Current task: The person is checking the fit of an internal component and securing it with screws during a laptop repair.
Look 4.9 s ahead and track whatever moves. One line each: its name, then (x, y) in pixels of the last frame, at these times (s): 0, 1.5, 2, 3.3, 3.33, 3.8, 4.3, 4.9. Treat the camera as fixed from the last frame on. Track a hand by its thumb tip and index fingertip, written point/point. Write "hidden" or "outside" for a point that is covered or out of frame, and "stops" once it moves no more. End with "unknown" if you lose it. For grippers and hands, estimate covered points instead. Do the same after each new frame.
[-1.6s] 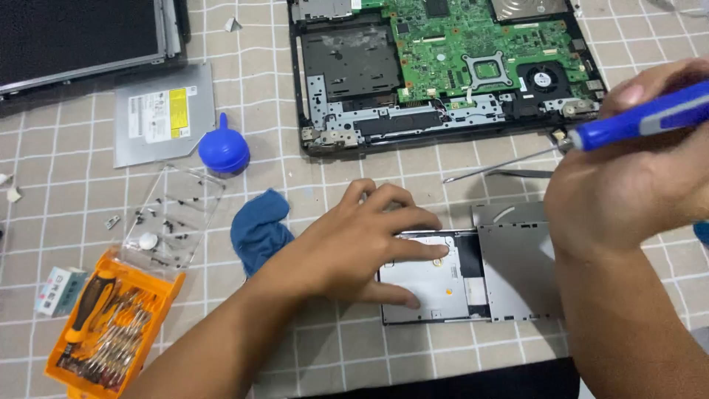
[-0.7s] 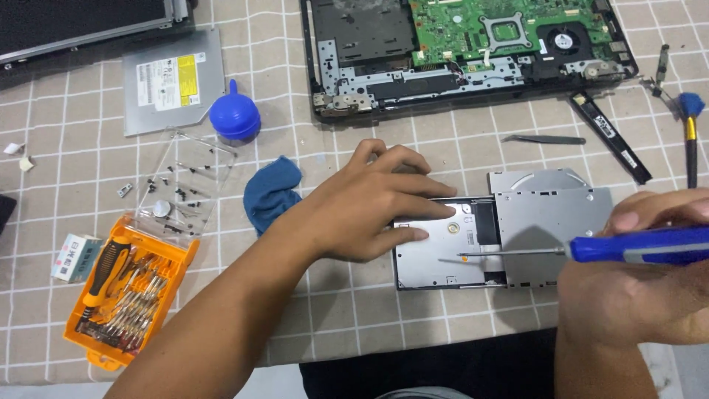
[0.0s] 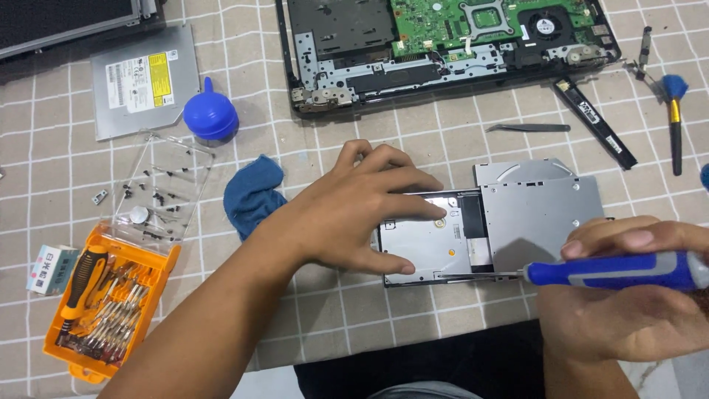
blue and grey screwdriver: (576, 273) (565, 282) (554, 292) (566, 286) (566, 286) (566, 286) (567, 297) (559, 299)
left hand: (409, 274)/(439, 220) (409, 284)/(431, 283) (407, 286)/(429, 285) (439, 285)/(438, 264) (439, 284)/(439, 265) (442, 271)/(445, 263) (439, 272)/(445, 262) (434, 280)/(425, 272)
right hand: (661, 297)/(646, 247) (643, 326)/(687, 280) (615, 341)/(648, 301) (654, 307)/(596, 261) (667, 299)/(597, 261) (686, 293)/(598, 266) (705, 312)/(548, 263) (681, 308)/(594, 274)

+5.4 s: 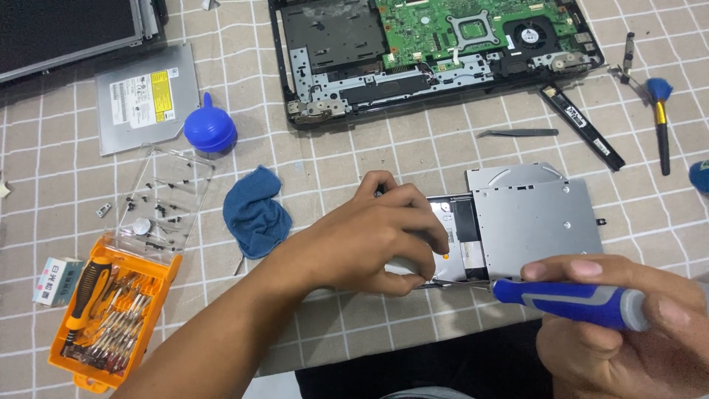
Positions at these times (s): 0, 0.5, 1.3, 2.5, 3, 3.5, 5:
blue and grey screwdriver: (543, 297) (546, 296) (552, 299) (550, 311) stops
left hand: (425, 283)/(419, 283) (424, 285)/(431, 279) (432, 281)/(432, 272) (432, 281)/(430, 272) (422, 276)/(425, 274) (423, 279)/(419, 282) (426, 277)/(427, 282)
right hand: (650, 303)/(558, 265) (655, 296)/(540, 265) (669, 301)/(537, 270) (554, 349)/(668, 312) (677, 316)/(605, 287) (553, 342)/(643, 293) (541, 333)/(662, 298)

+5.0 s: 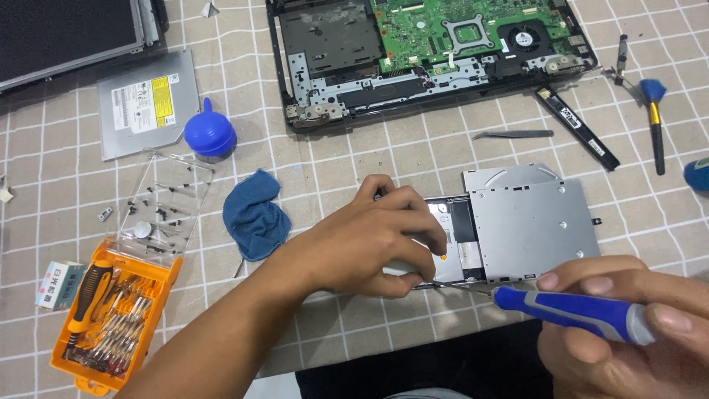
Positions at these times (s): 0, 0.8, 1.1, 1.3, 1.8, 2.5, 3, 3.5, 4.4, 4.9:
left hand: (424, 278)/(425, 283) (421, 278)/(423, 283) (423, 278)/(425, 280) (430, 290)/(429, 274) (432, 282)/(430, 273) (433, 280)/(430, 271) (433, 281)/(433, 272) (434, 280)/(433, 271) (427, 277)/(425, 279) (424, 277)/(425, 281)
right hand: (538, 332)/(655, 296) (571, 341)/(621, 281) (542, 334)/(648, 291) (553, 340)/(652, 296) (609, 305)/(566, 283) (582, 320)/(587, 273) (671, 322)/(588, 283) (569, 339)/(575, 285) (546, 320)/(577, 288) (555, 314)/(580, 278)

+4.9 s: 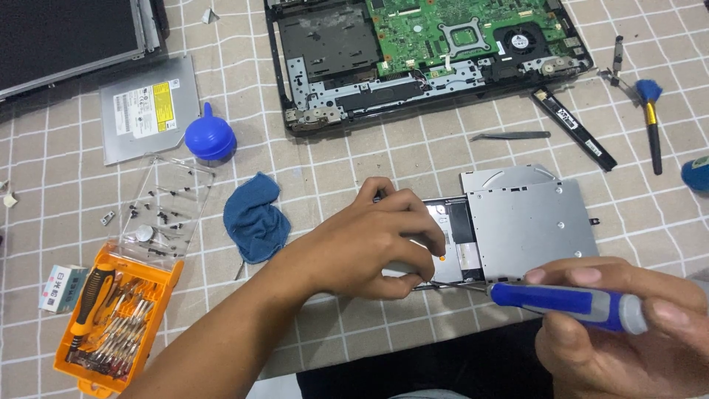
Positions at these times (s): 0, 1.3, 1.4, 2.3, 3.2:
blue and grey screwdriver: (539, 299) (538, 298) (535, 300) (499, 307) (522, 298)
right hand: (552, 312)/(576, 276) (635, 302)/(573, 275) (545, 302)/(643, 300) (504, 345)/(552, 318) (546, 310)/(572, 265)

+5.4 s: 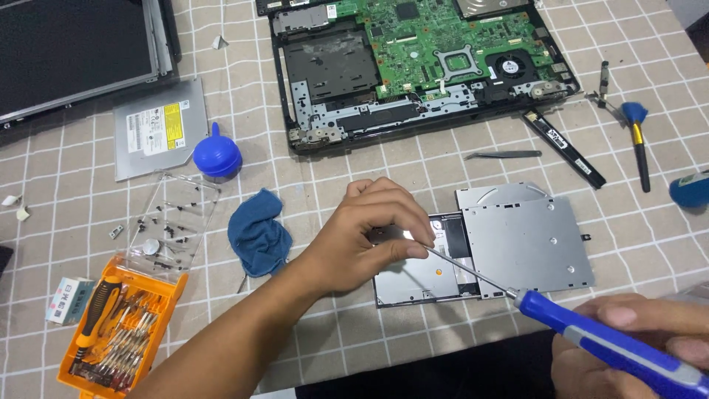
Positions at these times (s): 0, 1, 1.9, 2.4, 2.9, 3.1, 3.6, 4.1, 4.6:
blue and grey screwdriver: (571, 325) (577, 322) (569, 316) (568, 304) (572, 289) (590, 262) (557, 219) stops
left hand: (429, 254)/(427, 246) (430, 260)/(430, 251) (426, 253)/(429, 246) (429, 254)/(429, 244) (429, 264)/(438, 230) (432, 256)/(436, 221) (427, 253)/(429, 231) stops
right hand: (633, 300)/(603, 321) (652, 330)/(622, 328) (622, 307)/(606, 316) (559, 326)/(553, 264) (529, 282)/(545, 243) (565, 255)/(707, 265) (537, 219)/(662, 201) (546, 219)/(660, 208) (542, 215)/(654, 210)

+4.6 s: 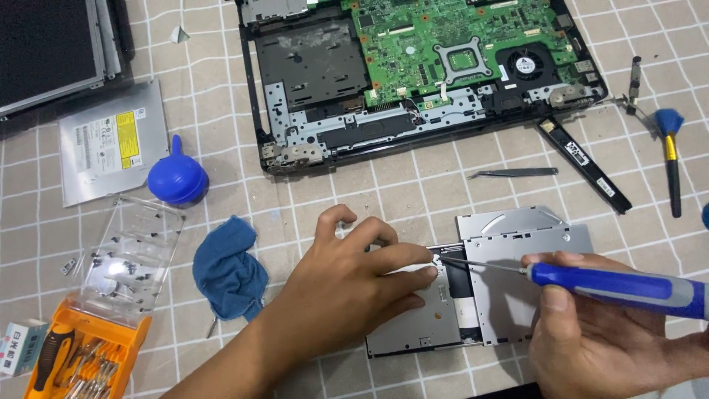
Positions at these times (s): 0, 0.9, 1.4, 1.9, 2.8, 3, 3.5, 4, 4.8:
blue and grey screwdriver: (576, 280) (601, 271) (569, 271) (566, 278) (556, 287) (553, 295) (544, 311) (515, 337) (490, 328)
left hand: (418, 302)/(429, 279) (394, 372)/(426, 245) (372, 341)/(402, 259) (391, 311)/(404, 268) (400, 301)/(394, 292) (399, 296)/(394, 290) (401, 284)/(393, 278) (398, 278)/(390, 272) (351, 299)/(365, 267)
right hand: (560, 265)/outside (590, 267)/outside (572, 265)/(577, 255) (575, 265)/(652, 285) (561, 276)/outside (551, 277)/outside (507, 298)/(532, 278) (480, 334)/(549, 300) (466, 299)/(626, 341)

